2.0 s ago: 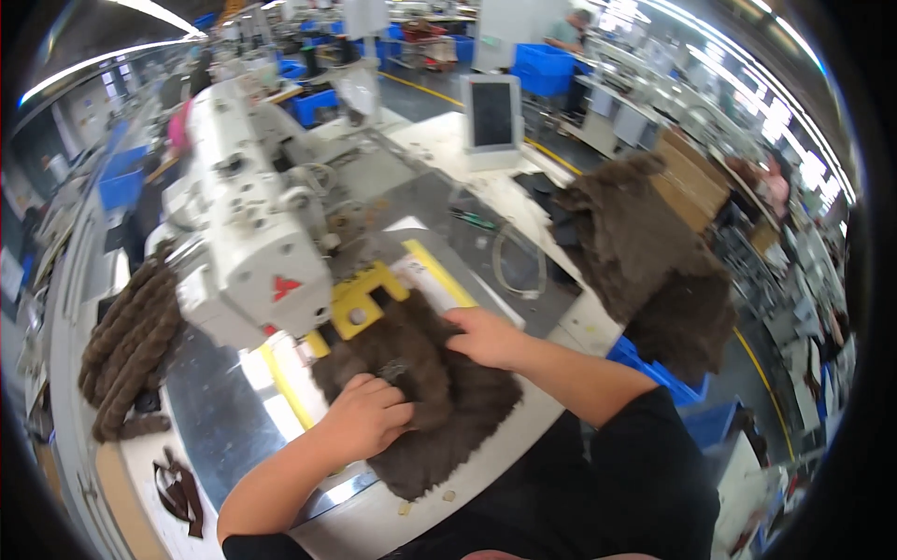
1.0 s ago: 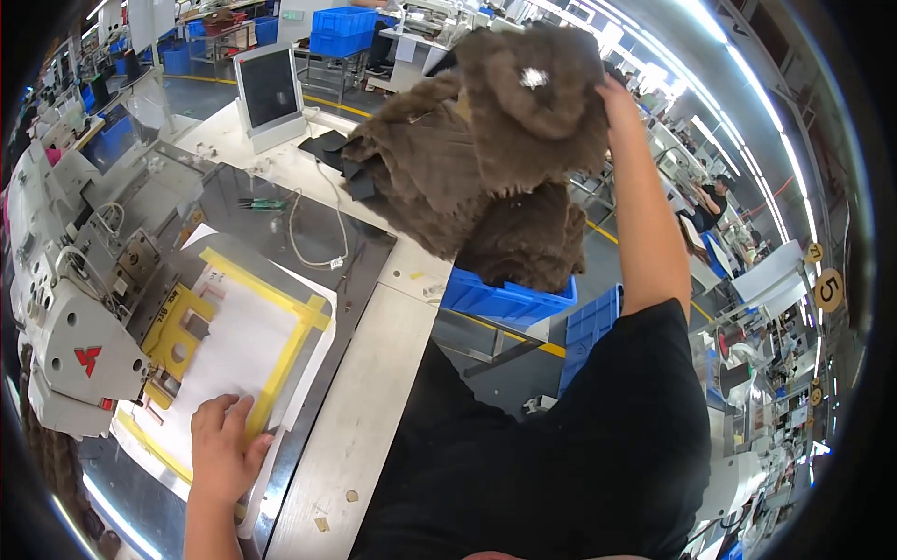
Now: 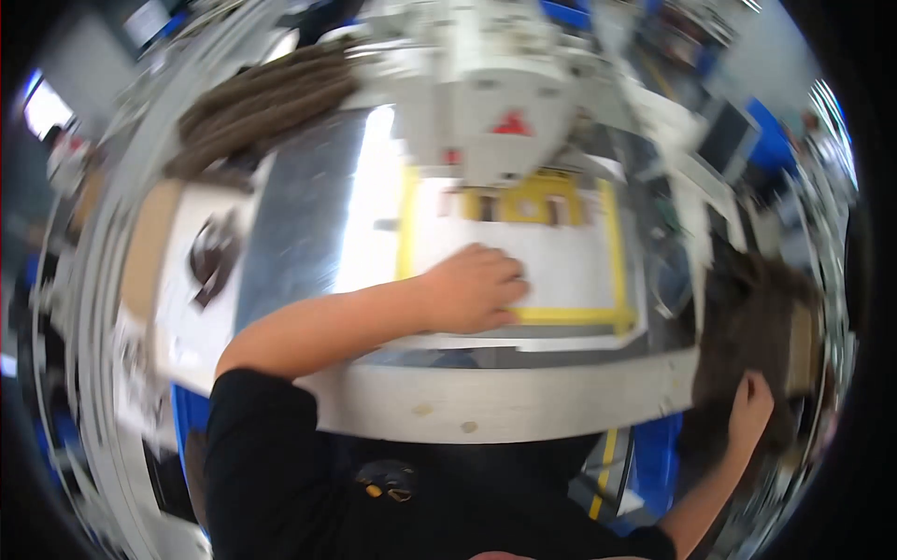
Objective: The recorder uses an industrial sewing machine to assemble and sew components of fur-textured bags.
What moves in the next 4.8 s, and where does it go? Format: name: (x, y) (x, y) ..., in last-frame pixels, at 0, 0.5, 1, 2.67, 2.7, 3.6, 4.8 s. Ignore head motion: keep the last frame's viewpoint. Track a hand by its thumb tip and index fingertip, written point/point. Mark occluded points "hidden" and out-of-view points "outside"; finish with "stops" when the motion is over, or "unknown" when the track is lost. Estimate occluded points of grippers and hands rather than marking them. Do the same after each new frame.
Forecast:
brown fur bag panel with black straps: hidden (241, 449) (241, 449) (443, 307) (495, 284) (510, 359) (498, 368)
left hand: (512, 324)/(525, 293) (189, 299)/(185, 300) (206, 432)/(197, 423) (347, 347)/(366, 253) (399, 346)/(426, 235) (499, 286)/(503, 259) (442, 187)/(430, 192)
right hand: (747, 385)/(747, 380) (658, 329)/(658, 330) (663, 327)/(665, 324) (588, 364)/(587, 297) (595, 371)/(588, 295) (577, 303)/(565, 268) (606, 229)/(616, 241)

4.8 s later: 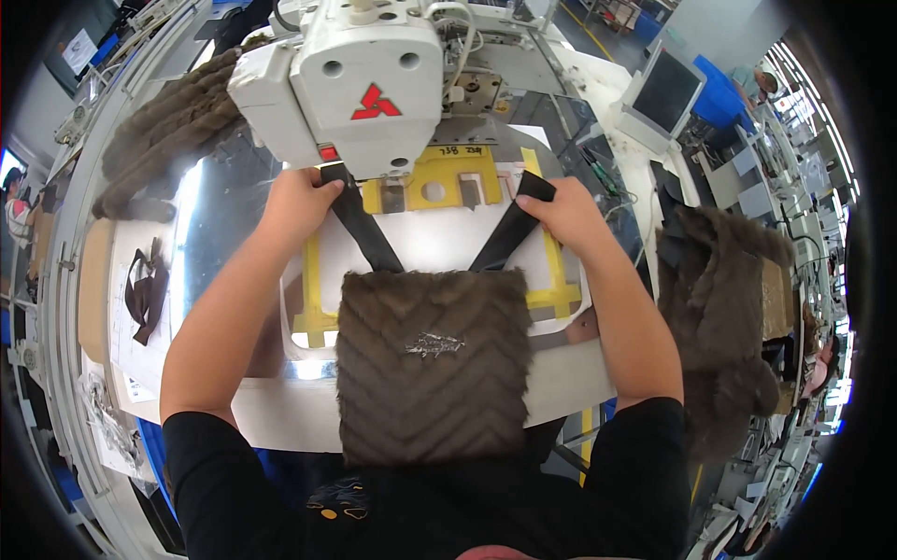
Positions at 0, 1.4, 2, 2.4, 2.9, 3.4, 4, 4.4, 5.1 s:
brown fur bag panel with black straps: (433, 364) (447, 327) (448, 325) (445, 309) (442, 301) (451, 320) (457, 326) (449, 315) (440, 293)
left hand: (337, 186)/(327, 192) (383, 282)/(373, 242) (377, 276)/(370, 243) (364, 260)/(354, 228) (356, 254)/(351, 227) (364, 295)/(372, 275) (381, 289)/(388, 258) (365, 270)/(364, 243) (349, 224)/(350, 207)
right hand: (524, 200)/(538, 210) (534, 281)/(546, 246) (526, 278)/(531, 255) (516, 250)/(519, 227) (509, 236)/(509, 213) (514, 253)/(513, 227) (529, 267)/(524, 238) (523, 260)/(520, 229) (511, 218)/(507, 194)

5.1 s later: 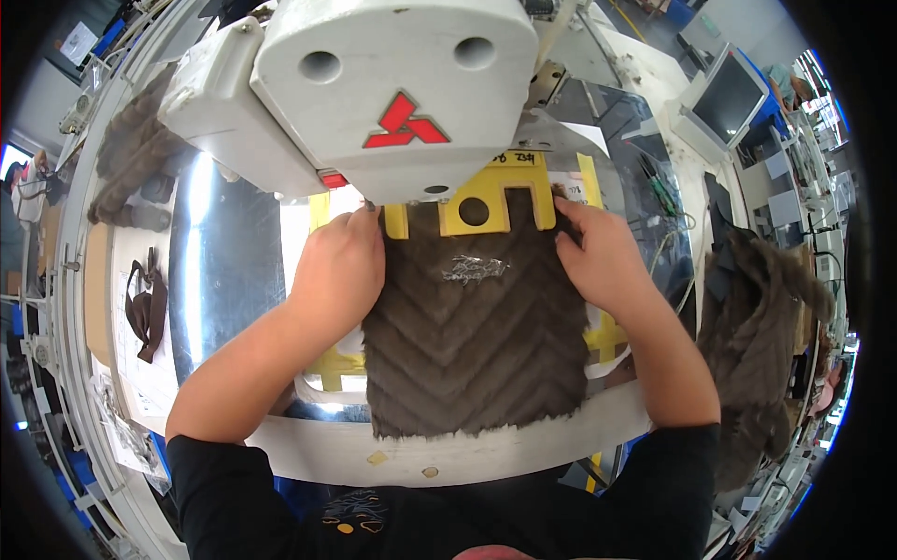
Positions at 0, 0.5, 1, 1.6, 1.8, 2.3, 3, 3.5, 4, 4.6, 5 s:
brown fur bag panel with black straps: (475, 319) (470, 320) (473, 324) (482, 319) (479, 317) (481, 316) (480, 303) (482, 292) (489, 286) (486, 285) (478, 398)
braided brown fur handle strap: hidden hidden hidden hidden hidden hidden (178, 134) (178, 134) (179, 133) (99, 174) (430, 300)
left hand: (371, 236)/(372, 214) (366, 238)/(368, 220) (360, 250)/(372, 218) (376, 257)/(380, 222) (370, 247)/(376, 222) (378, 239)/(377, 219) (372, 228)/(369, 196) (178, 166)/(169, 142) (203, 145)/(199, 129) (145, 162)/(120, 146) (454, 292)/(453, 266)
right hand: (562, 237)/(558, 205) (553, 238)/(556, 197) (558, 244)/(555, 209) (575, 245)/(567, 211) (570, 240)/(560, 206) (570, 239)/(561, 202) (578, 229)/(566, 185) (569, 214)/(562, 175) (573, 209)/(565, 172) (572, 212)/(569, 176) (624, 351)/(609, 204)

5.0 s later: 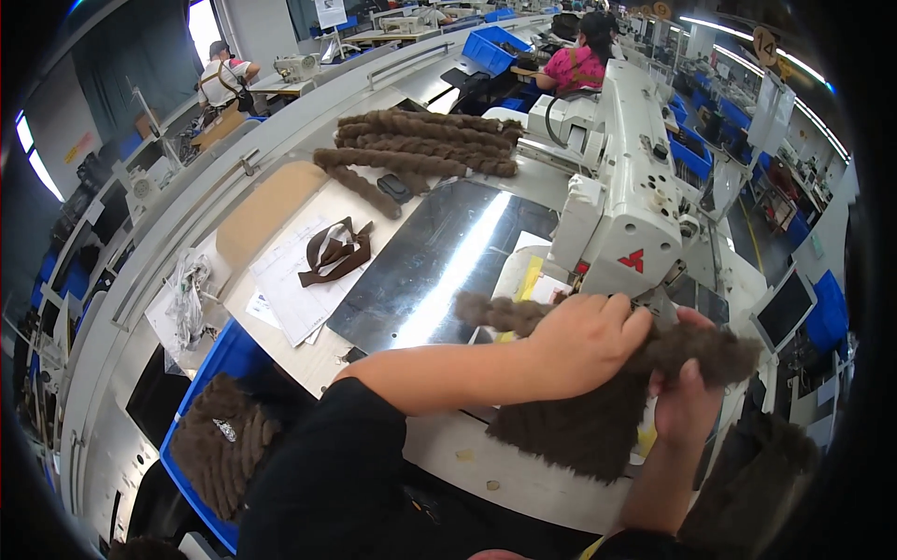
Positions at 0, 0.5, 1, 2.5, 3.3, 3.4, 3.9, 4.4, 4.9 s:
braided brown fur handle strap: (610, 336) (643, 325) (660, 325) (635, 367) (633, 376) (634, 377) (633, 374) (632, 387) (623, 393)
left hand: (617, 340)/(627, 323) (587, 308)/(607, 288) (574, 320)/(587, 293) (604, 379)/(629, 348) (596, 379)/(607, 370) (595, 380)/(604, 372) (596, 376)/(599, 371) (602, 386)/(594, 386) (620, 383)/(612, 388)
right hand: (684, 369)/(690, 322) (668, 374)/(690, 324) (744, 367)/(760, 335) (636, 383)/(634, 354) (627, 402)/(646, 380) (625, 402)/(645, 377) (616, 401)/(636, 393) (613, 406)/(632, 396) (620, 408)/(640, 400)

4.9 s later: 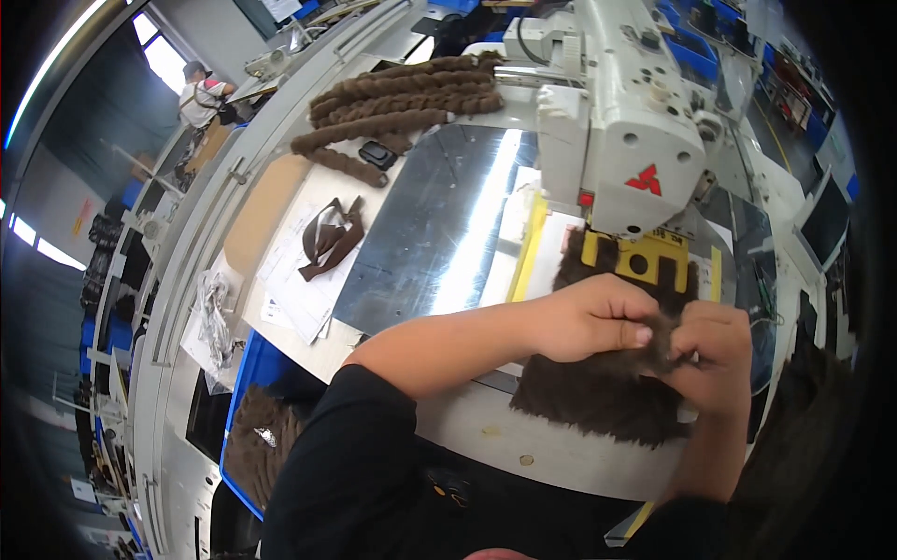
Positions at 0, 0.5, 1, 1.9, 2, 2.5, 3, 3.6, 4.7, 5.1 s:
braided brown fur handle strap: (652, 350) (659, 343) (667, 336) (653, 351) (653, 351) (621, 353) (627, 352) (644, 358) (619, 368) (638, 345)
left hand: (647, 338)/(640, 342) (656, 324)/(656, 332) (655, 339)/(646, 336) (622, 348)/(632, 329) (621, 348)/(632, 329) (615, 373)/(630, 345) (622, 367)/(638, 330) (622, 363)/(636, 339) (566, 335)/(608, 315) (583, 299)/(605, 284)
right hand: (652, 366)/(673, 356) (664, 356)/(688, 336) (666, 355)/(685, 335) (631, 357)/(652, 324) (632, 357)/(653, 324) (631, 368)/(644, 349) (624, 371)/(648, 346) (636, 366)/(655, 343) (607, 276)/(614, 290) (611, 264)/(622, 249)

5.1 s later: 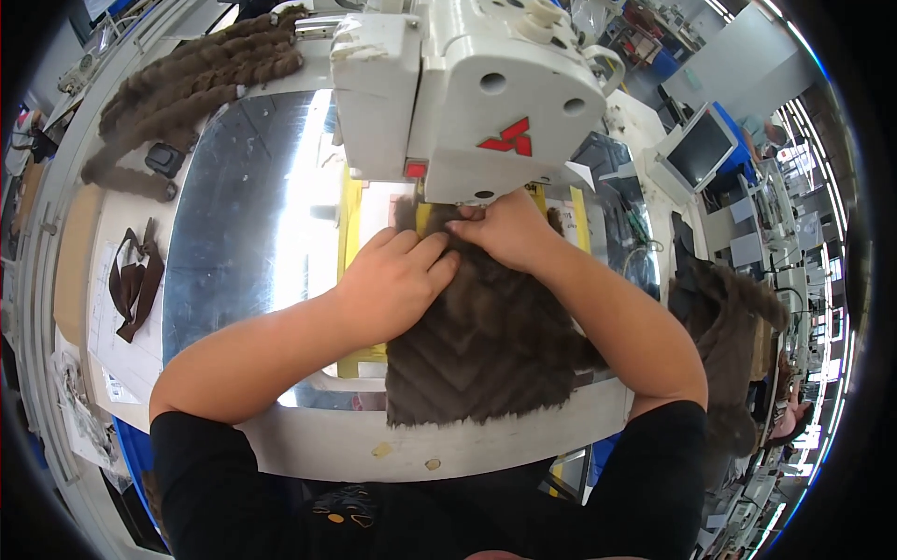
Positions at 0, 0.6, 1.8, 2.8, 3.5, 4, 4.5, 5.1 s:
braided brown fur handle strap: (507, 315) (506, 320) (497, 316) (492, 323) (485, 330) (486, 333) (496, 328) (516, 317)
left hand: (429, 280)/(452, 257) (431, 266)/(450, 238) (429, 259)/(443, 242) (423, 258)/(436, 241) (416, 258)/(434, 241) (413, 260)/(435, 239) (433, 265)/(441, 248) (455, 314)/(473, 265)
right hand: (453, 230)/(463, 210) (454, 222)/(456, 187) (469, 214)/(472, 186) (487, 254)/(464, 232) (479, 246)/(461, 233) (481, 246)/(464, 236) (500, 241)/(472, 232) (510, 230)/(480, 224)

